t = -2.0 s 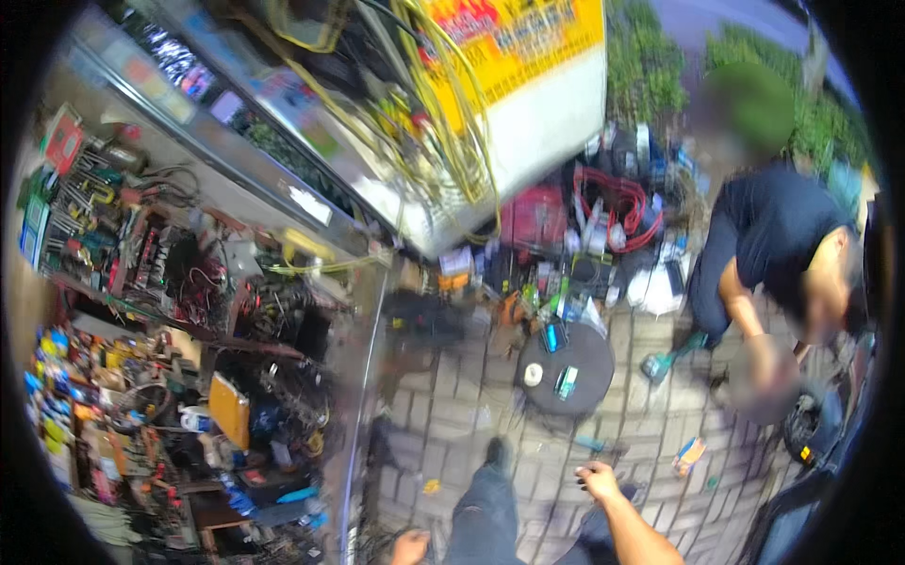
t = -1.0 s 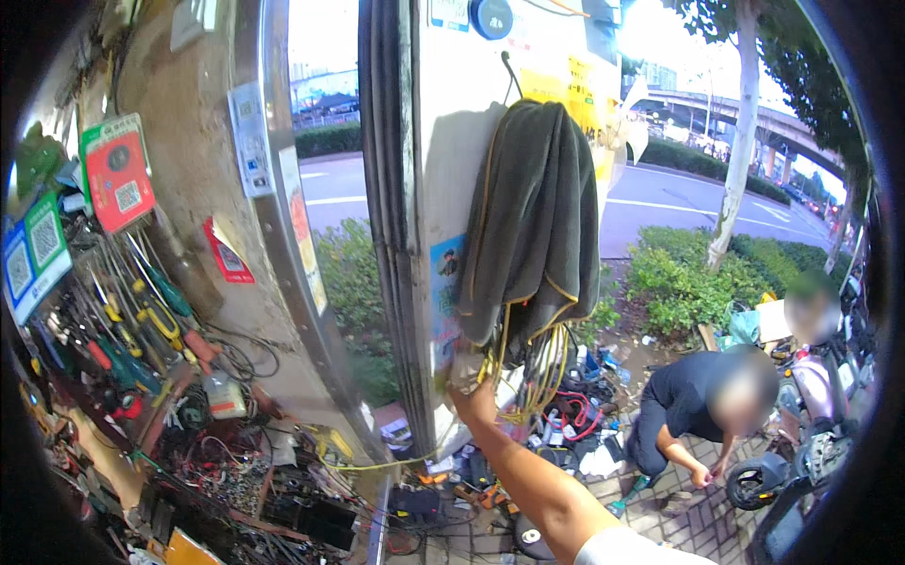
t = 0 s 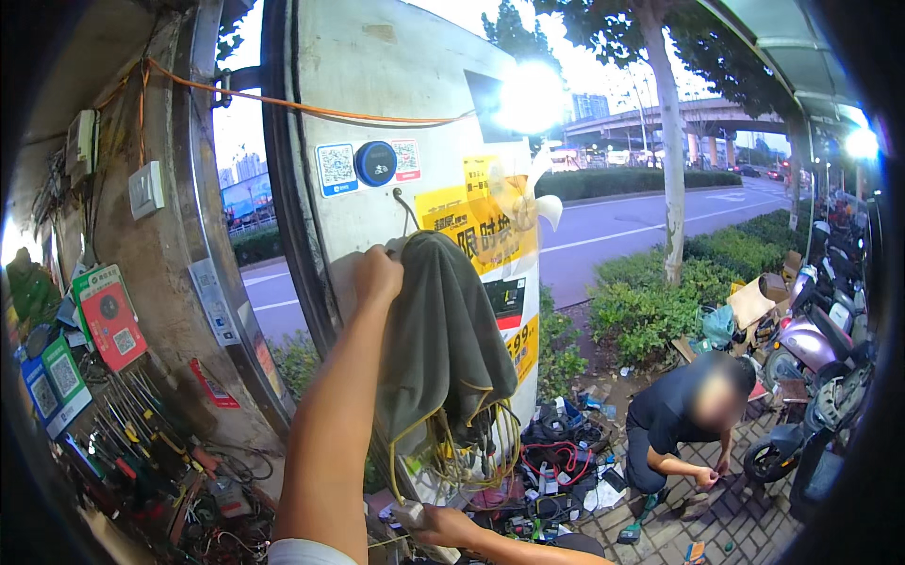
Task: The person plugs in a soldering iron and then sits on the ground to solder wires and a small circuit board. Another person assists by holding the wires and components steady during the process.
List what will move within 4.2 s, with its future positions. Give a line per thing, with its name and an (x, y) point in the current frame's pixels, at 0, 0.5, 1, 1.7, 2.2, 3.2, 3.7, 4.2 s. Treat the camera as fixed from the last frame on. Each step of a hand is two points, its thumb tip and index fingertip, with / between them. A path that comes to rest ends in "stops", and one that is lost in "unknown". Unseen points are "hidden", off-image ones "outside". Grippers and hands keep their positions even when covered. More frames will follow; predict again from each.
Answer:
white power strip with yellow cord: (413, 520) (388, 525) (356, 532) (470, 546) (317, 489) (688, 361) (598, 489) (639, 466)
grey towel with yellow trim: (441, 332) (436, 335) (411, 335) (403, 344) (400, 337) (444, 330) (456, 400) hidden
left hand: (394, 255)/(385, 258) (394, 250)/(384, 252) (373, 279)/(375, 273) (304, 376)/(310, 379) (275, 407)/(277, 394) (388, 271)/(384, 281) outside outside
right hand: (413, 535)/(428, 518) (389, 538)/(406, 521) (338, 515)/(343, 507) (454, 546)/(463, 525) (289, 441)/(303, 440) (696, 332)/(676, 334) (622, 469)/(623, 452) (633, 454)/(623, 451)

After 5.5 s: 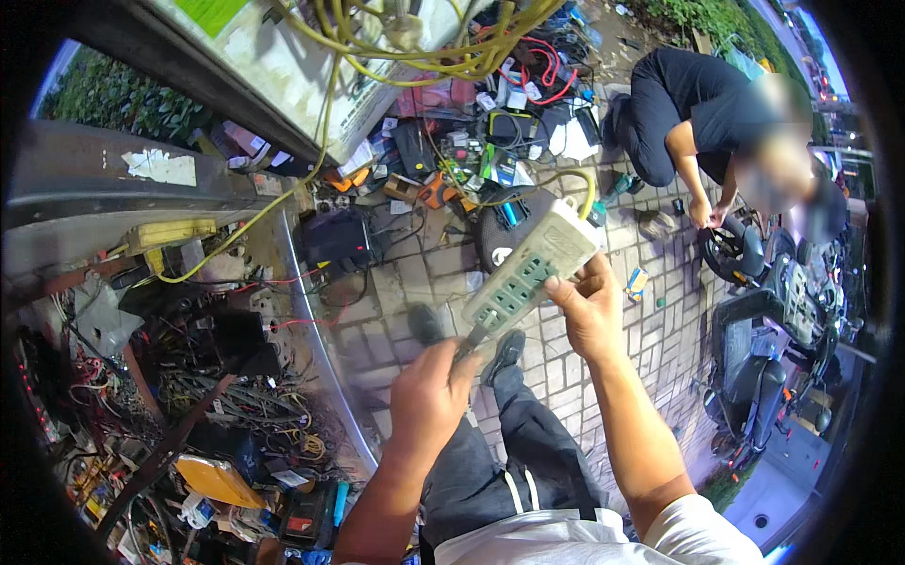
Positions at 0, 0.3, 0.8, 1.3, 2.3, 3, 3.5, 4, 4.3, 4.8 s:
white power strip with yellow cord: (530, 274) (557, 291) (583, 308) (570, 312) hidden (845, 307) (789, 218) (676, 192) (649, 178) (645, 184)
teal-handled soldering iron: (563, 303) (563, 303) (563, 303) (563, 303) (547, 304) (652, 375) (737, 369) (694, 327) (677, 295) (679, 276)
rusty metal soldering iron stand: hidden hidden hidden (663, 304) (571, 301) (679, 351) (752, 345) (706, 307) (686, 274) (683, 255)
left hand: (471, 355)/(459, 341) (518, 352)/(504, 340) (535, 346)/(531, 364) (544, 341)/(542, 360) (530, 343)/(536, 346) (848, 344)/(835, 344) (784, 237)/(783, 244) (675, 200)/(679, 206) (648, 183)/(650, 189) (646, 200)/(641, 204)
right hand: (551, 281)/(564, 244) (582, 300)/(591, 260) (599, 335)/(614, 296) (583, 337)/(594, 308) (575, 308)/(578, 309) (684, 364)/(683, 363) (757, 352)/(756, 350) (709, 314)/(709, 312) (691, 278)/(689, 277) (687, 264)/(688, 263)

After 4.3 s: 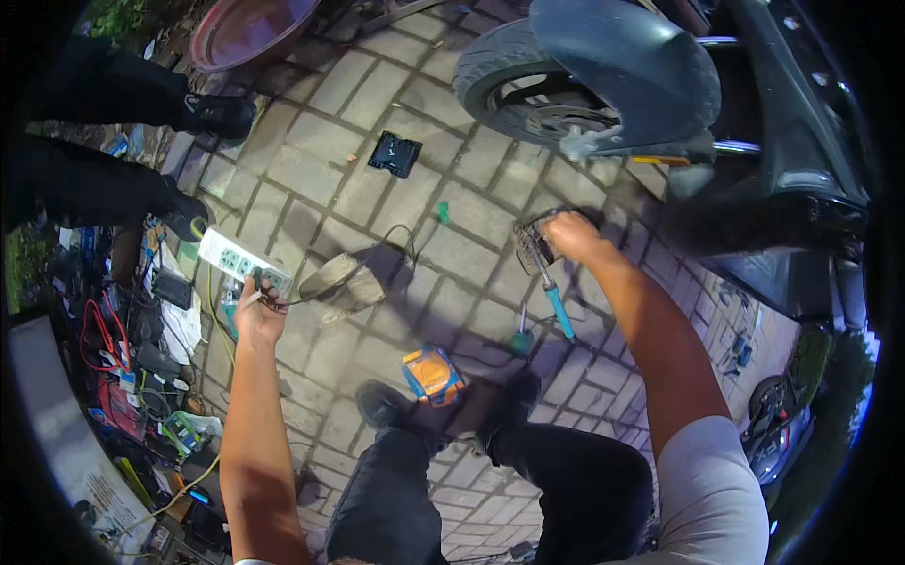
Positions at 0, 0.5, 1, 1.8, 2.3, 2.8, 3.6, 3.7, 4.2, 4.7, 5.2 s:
white power strip with yellow cord: (243, 263) (284, 235) stops
teal-handled soldering iron: (552, 292) (536, 244) (563, 202) (583, 184) (381, 368) (395, 373) (399, 291) (412, 301) (440, 287) (431, 301) (441, 291)
rusty metal soldering iron stand: (536, 244) (503, 209) stops
small round flux tin: (269, 469) (269, 469) (269, 469) (278, 457) (311, 444) (321, 423) (319, 362) stops
weathered wooden block: (341, 287) (341, 287) (341, 287) (341, 287) (341, 287) (341, 287) (341, 287) (341, 287) (359, 288) stops
left hand: (247, 275)/(258, 279) (274, 299)/(285, 301) (314, 483)/(321, 480) (292, 445)/(278, 453) (343, 435)/(301, 432) (355, 415)/(308, 401) (344, 363)/(304, 355) (348, 357)/(307, 348) (333, 300)/(314, 275) (344, 315)/(322, 293) (344, 314)/(323, 293)
right hand: (555, 238)/(551, 236) (525, 218)/(531, 207) (578, 218)/(589, 218) (579, 229)/(584, 204) (384, 377)/(380, 369) (400, 383)/(403, 374) (413, 309)/(412, 296) (426, 312)/(423, 303) (458, 304)/(454, 293) (440, 312)/(447, 316) (448, 303)/(456, 304)

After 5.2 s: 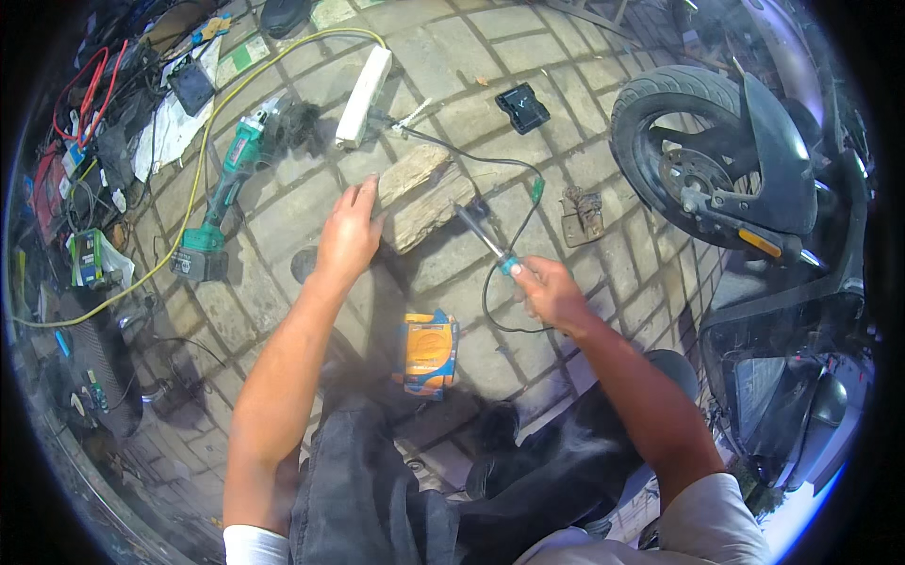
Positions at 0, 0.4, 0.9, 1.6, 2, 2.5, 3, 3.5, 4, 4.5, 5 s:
teal-handled soldering iron: (501, 256) (500, 250) (396, 299) (349, 274) (461, 271) (468, 272) (460, 282) (468, 277) (374, 287) (366, 269) (378, 266)
round dark mesh stool: (96, 360) (96, 360) (96, 360) (96, 360) (96, 360) (96, 360) (96, 360) (96, 360) (96, 360) (100, 371) (115, 370)
left hand: (377, 217)/(371, 176) (377, 218)/(372, 175) (266, 203)/(249, 180) (241, 297)/(238, 286) (260, 280)/(258, 267) (374, 211)/(369, 183) (373, 212)/(370, 185) (376, 214)/(369, 185) (234, 230)/(235, 221) (133, 432)/(148, 418) (149, 419)/(164, 430)
right hand: (515, 268)/(515, 277) (522, 280)/(520, 251) (428, 319)/(420, 296) (366, 277)/(379, 275) (473, 290)/(478, 296) (487, 289)/(485, 295) (482, 295)/(485, 310) (486, 303)/(505, 293) (401, 306)/(418, 298) (380, 272)/(403, 269) (376, 261)/(386, 278)

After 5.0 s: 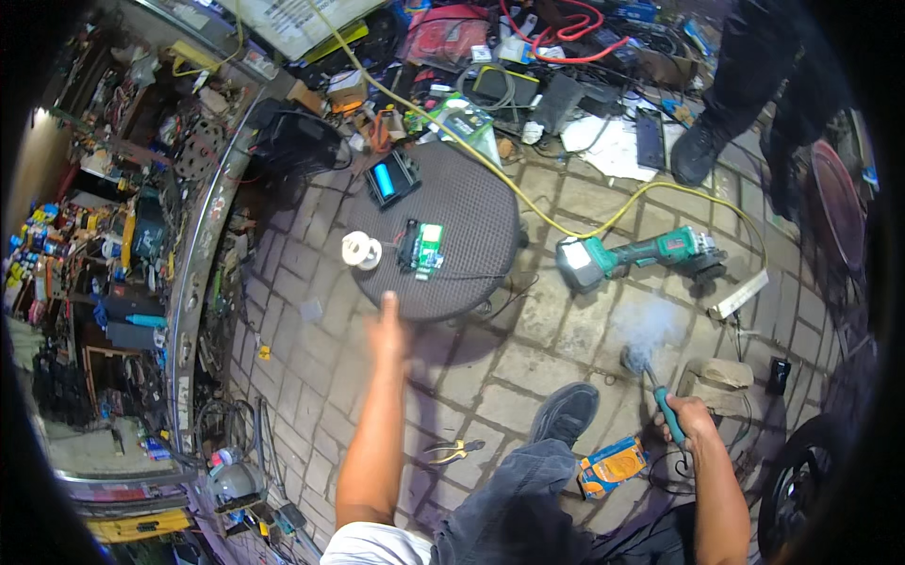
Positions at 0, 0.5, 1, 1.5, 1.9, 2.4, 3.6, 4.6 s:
white power strip with yellow cord: (738, 295) (738, 295) (738, 295) (738, 295) (738, 295) (738, 295) (719, 300) (727, 304)
teal-handled soldering iron: (660, 398) (640, 408) (631, 399) (706, 453) (748, 495) (760, 466) (780, 488) (652, 410)
white spool of solder wire: (361, 250) (307, 280) (489, 370) (577, 376) (660, 383) (725, 475) (757, 513) (562, 427)
left hand: (380, 292)/(363, 303) (323, 271)/(310, 263) (499, 371)/(484, 327) (592, 394)/(581, 345) (671, 402)/(673, 369) (721, 494)/(736, 452) (708, 304)/(710, 289) (558, 423)/(566, 404)
right hand: (664, 395)/(655, 408) (647, 397)/(635, 410) (625, 407)/(631, 418) (706, 486)/(703, 470) (723, 526)/(738, 506) (728, 500)/(751, 480) (766, 519)/(773, 507) (645, 423)/(651, 406)

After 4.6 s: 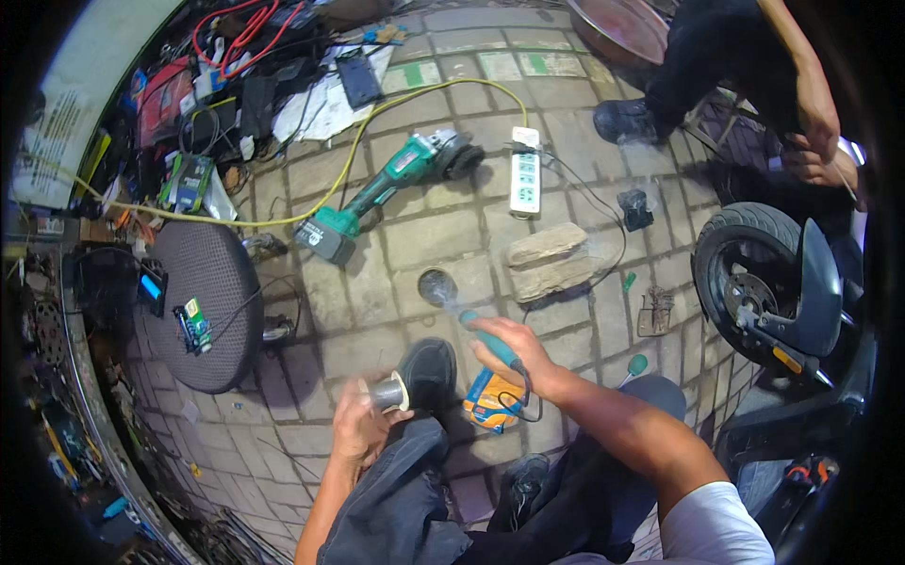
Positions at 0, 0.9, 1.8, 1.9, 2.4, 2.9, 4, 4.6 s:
teal-handled soldering iron: (478, 328) (706, 354) hidden hidden hidden hidden hidden hidden
white spool of solder wire: (385, 394) (319, 363) hidden hidden hidden hidden hidden hidden
left hand: (364, 396)/(378, 370) (331, 394)/(307, 328) unknown
right hand: (478, 345)/(474, 325) (743, 370)/(723, 361) unknown

